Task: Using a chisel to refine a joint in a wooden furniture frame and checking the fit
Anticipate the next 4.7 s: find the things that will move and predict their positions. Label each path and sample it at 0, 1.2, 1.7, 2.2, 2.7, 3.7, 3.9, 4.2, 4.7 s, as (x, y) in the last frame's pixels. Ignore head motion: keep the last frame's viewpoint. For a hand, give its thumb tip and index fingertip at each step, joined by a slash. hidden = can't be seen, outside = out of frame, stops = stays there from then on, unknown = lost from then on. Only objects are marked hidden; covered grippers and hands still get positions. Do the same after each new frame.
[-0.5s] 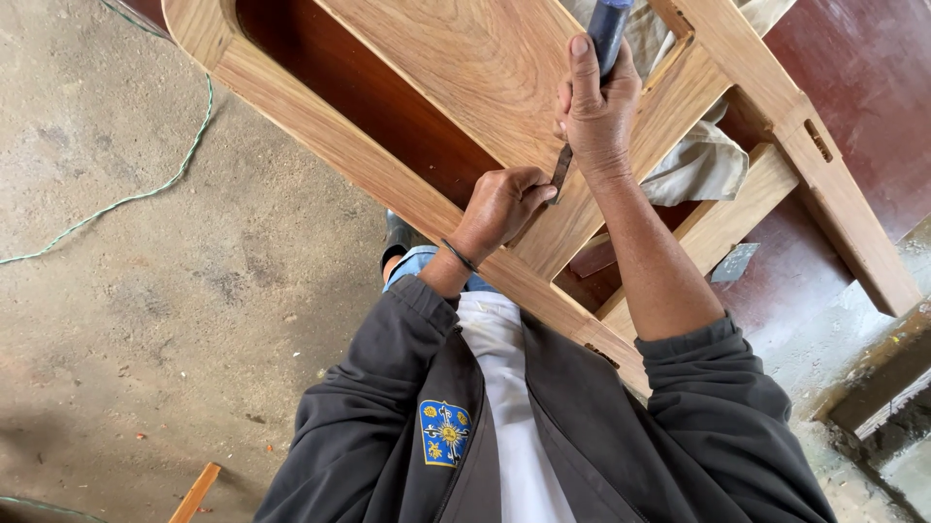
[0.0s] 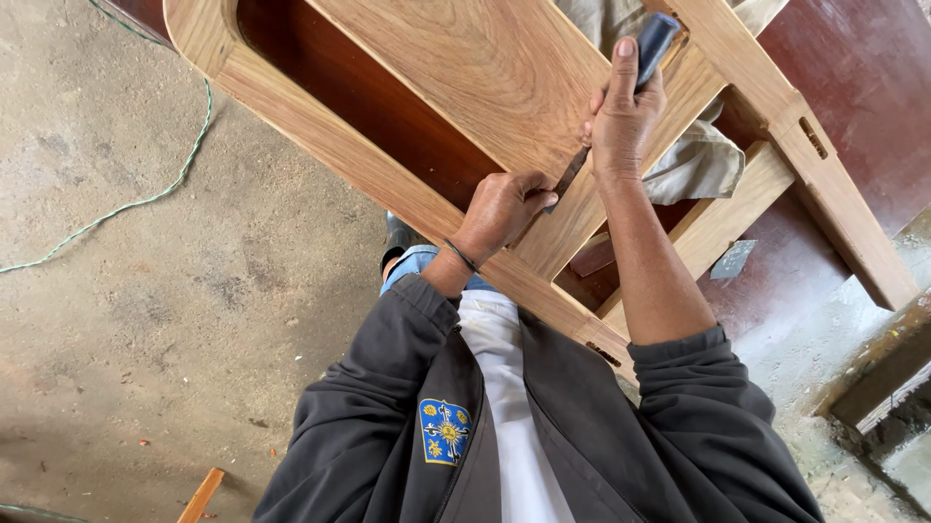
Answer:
blue-handled chisel: (646, 61) (607, 51) (633, 64) (638, 56) (619, 62) (661, 66) (665, 72) (622, 47) (554, 55)
left hand: (552, 197)/(546, 198) (521, 264)/(516, 234) (521, 265)/(505, 249) (520, 266)/(504, 252) (554, 186)/(542, 184) (556, 187)/(542, 189) (556, 191)/(541, 192) (547, 184)/(535, 180) (537, 187)/(525, 183)
right hand: (628, 43)/(616, 69) (583, 45)/(580, 67) (623, 54)/(606, 92) (623, 46)/(605, 76) (596, 55)/(589, 81) (649, 51)/(625, 82) (657, 53)/(628, 99) (593, 52)/(585, 61) (526, 55)/(534, 76)

